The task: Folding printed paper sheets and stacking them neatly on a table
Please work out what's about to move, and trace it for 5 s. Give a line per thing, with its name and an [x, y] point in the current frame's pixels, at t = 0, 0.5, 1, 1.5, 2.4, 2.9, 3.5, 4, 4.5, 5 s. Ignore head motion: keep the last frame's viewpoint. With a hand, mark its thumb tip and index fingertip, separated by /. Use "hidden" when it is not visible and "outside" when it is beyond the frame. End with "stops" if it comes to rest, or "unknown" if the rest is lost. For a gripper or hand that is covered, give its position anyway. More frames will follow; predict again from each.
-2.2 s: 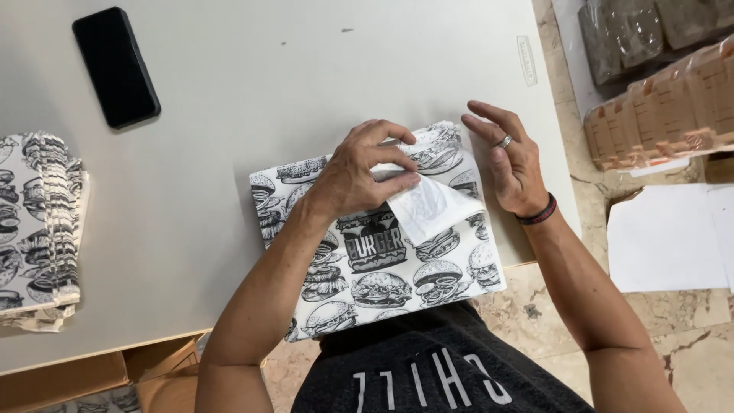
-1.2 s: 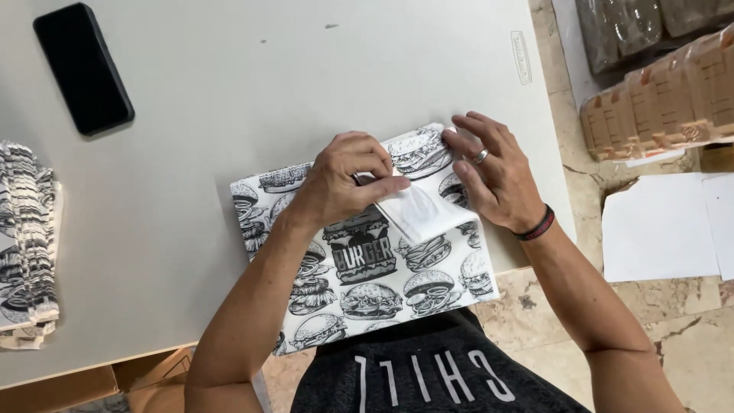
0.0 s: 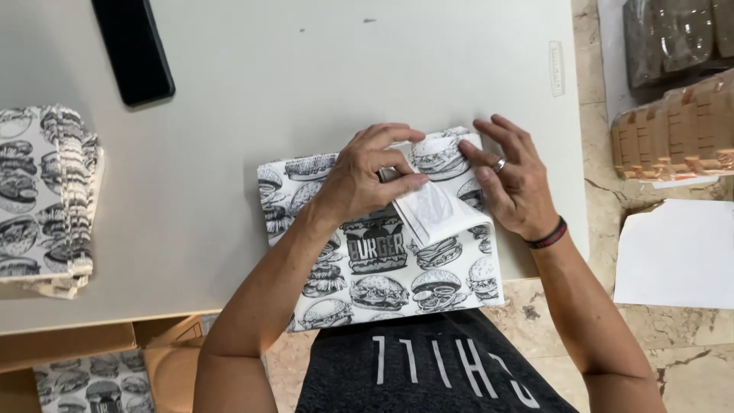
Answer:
left hand: [424, 182]/[409, 180] [425, 181]/[412, 180] [424, 166]/[412, 179] [421, 183]/[403, 187] [414, 176]/[420, 148] [418, 183]/[422, 162] [422, 181]/[427, 167] [423, 186]/[420, 179] [425, 183]/[428, 175] [426, 188]/[428, 179]
right hand: [481, 171]/[462, 144] [496, 184]/[478, 131] [504, 161]/[474, 134] [479, 169]/[462, 141] [461, 167]/[471, 173] [455, 182]/[476, 183] [455, 186]/[483, 184] [458, 187]/[460, 180] [473, 208]/[465, 192] [470, 194]/[477, 188]

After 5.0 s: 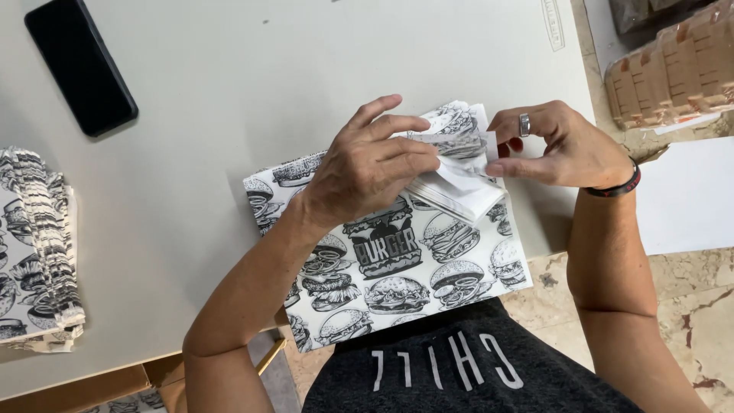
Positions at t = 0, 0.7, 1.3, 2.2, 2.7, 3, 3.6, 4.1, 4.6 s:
left hand: [438, 173]/[438, 163] [433, 166]/[433, 165] [418, 153]/[438, 108] [418, 189]/[424, 170] [427, 156]/[413, 169] [423, 158]/[419, 156] [421, 166]/[433, 132] [419, 174]/[424, 166] [425, 173]/[431, 163]
right hand: [488, 173]/[494, 164] [481, 157]/[484, 163] [461, 210]/[459, 165] [507, 143]/[481, 103] [500, 142]/[458, 121] [531, 132]/[492, 84] [496, 174]/[479, 160] [513, 151]/[480, 112] [491, 162]/[460, 127]

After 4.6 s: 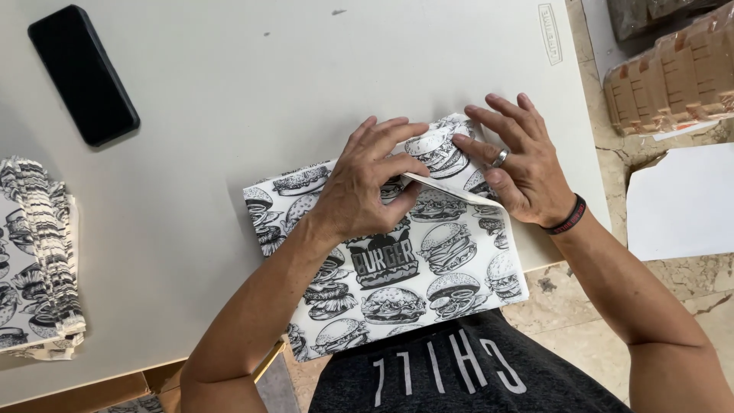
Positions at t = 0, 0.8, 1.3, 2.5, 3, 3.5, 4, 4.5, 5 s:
left hand: [420, 186]/[426, 176] [420, 190]/[423, 184] [425, 193]/[434, 191] [423, 195]/[425, 188] stops
right hand: [485, 177]/[455, 140] [475, 162]/[484, 171] [468, 172]/[479, 176] [478, 155]/[478, 153] [480, 156]/[476, 152] [480, 154]/[477, 149] [481, 157]/[477, 149] [480, 154]/[477, 148] [476, 152]/[475, 147]

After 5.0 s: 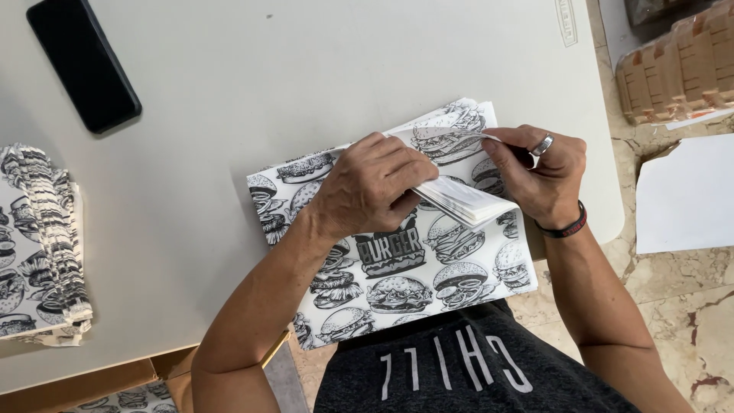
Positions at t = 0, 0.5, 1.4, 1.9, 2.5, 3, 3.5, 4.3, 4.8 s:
left hand: [434, 186]/[432, 178] [432, 185]/[431, 180] [433, 187]/[431, 180] [427, 181]/[431, 163] [426, 170]/[427, 143] [425, 161]/[413, 185] [432, 167]/[427, 154] [438, 173]/[414, 171] [432, 164]/[427, 149]
right hand: [486, 139]/[485, 134] [487, 140]/[486, 135] [487, 140]/[486, 135] [493, 147]/[497, 145] [516, 172]/[481, 168] [497, 145]/[475, 109] [498, 158]/[462, 128] [506, 143]/[479, 119] [525, 150]/[493, 99]

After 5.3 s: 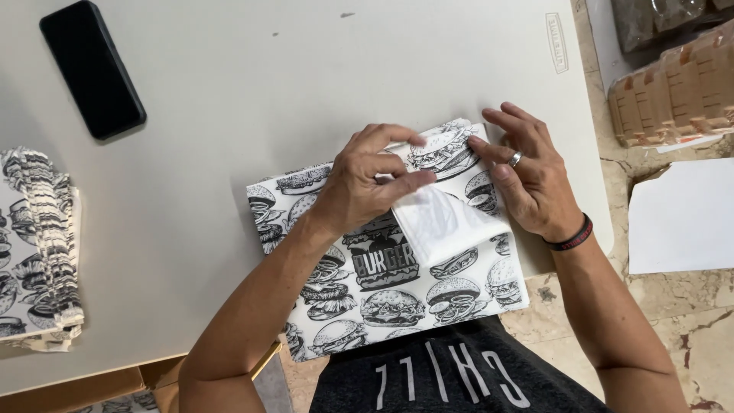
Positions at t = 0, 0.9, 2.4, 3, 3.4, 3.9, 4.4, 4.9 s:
left hand: [433, 180]/[405, 193] [437, 182]/[411, 189] [424, 178]/[408, 177] [434, 181]/[416, 174] [426, 174]/[409, 188] [429, 179]/[414, 181] [426, 166]/[407, 185] [426, 171]/[416, 147]
right hand: [497, 168]/[472, 140] [501, 164]/[472, 138] [523, 157]/[483, 138] [515, 167]/[478, 138] [509, 164]/[477, 143] [512, 173]/[471, 147] [505, 165]/[473, 147] [540, 161]/[493, 133]

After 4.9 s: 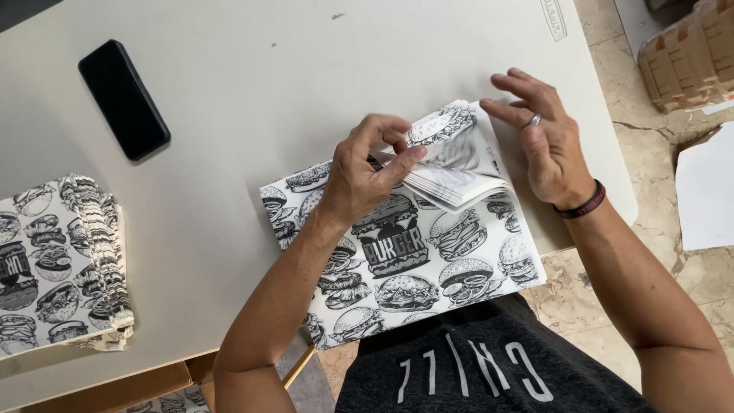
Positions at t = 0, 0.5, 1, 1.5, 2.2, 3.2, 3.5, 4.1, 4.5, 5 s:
left hand: [420, 154]/[408, 132] [423, 156]/[402, 169] [416, 160]/[403, 162] [422, 157]/[401, 172] [427, 163]/[406, 167] [406, 149]/[404, 176] [424, 160]/[402, 172] [422, 160]/[411, 137] [423, 159]/[410, 171] [425, 161]/[410, 138]
right hand: [531, 129]/[485, 109] [502, 133]/[471, 118] [522, 126]/[479, 115] [507, 127]/[473, 120] [524, 130]/[483, 107] [500, 141]/[478, 116] [493, 143]/[464, 119] [508, 144]/[478, 113] [496, 139]/[464, 122] [525, 134]/[479, 113]

